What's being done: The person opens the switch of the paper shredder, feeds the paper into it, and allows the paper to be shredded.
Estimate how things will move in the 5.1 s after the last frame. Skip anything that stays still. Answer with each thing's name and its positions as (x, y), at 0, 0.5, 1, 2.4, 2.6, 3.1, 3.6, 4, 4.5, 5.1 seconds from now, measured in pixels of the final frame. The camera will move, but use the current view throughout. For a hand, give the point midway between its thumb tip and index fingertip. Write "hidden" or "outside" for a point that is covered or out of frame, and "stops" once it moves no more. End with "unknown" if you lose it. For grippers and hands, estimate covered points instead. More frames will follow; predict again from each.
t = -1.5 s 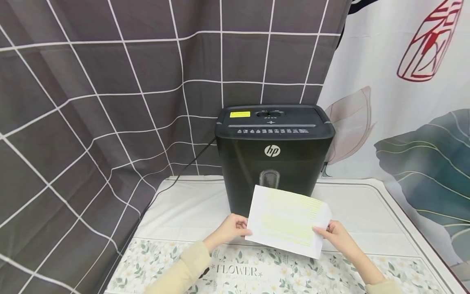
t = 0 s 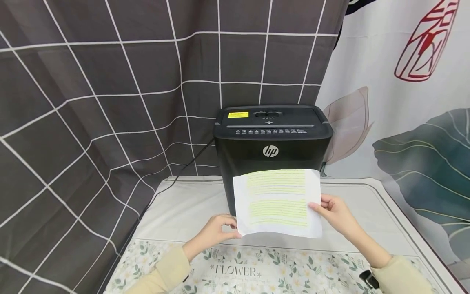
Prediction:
white paper sheet with yellow-highlighted text: (278, 203) (280, 205) (276, 198) (266, 174) (269, 167) (274, 133) (277, 95) (274, 97) stops
left hand: (245, 235) (241, 234) (244, 232) (230, 189) (228, 184) (228, 146) (230, 109) (233, 109) (233, 111) (236, 116)
right hand: (312, 203) (316, 198) (312, 193) (311, 189) (315, 178) (324, 140) (326, 100) (322, 99) (320, 103) (322, 103)

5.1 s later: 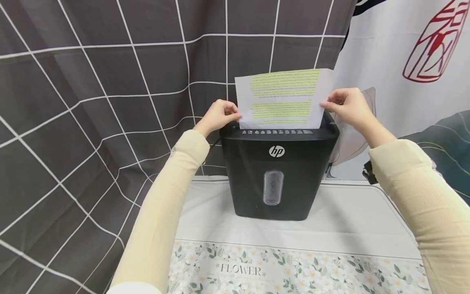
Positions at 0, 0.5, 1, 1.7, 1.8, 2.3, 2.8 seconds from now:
white paper sheet with yellow-highlighted text: (282, 100) (278, 105) (283, 107) (281, 115) (282, 116) (281, 122) (279, 127)
left hand: (242, 116) (239, 120) (250, 110) (249, 116) (249, 117) (253, 117) (256, 120)
right hand: (328, 104) (323, 111) (326, 120) (324, 117) (323, 117) (319, 119) (316, 119)

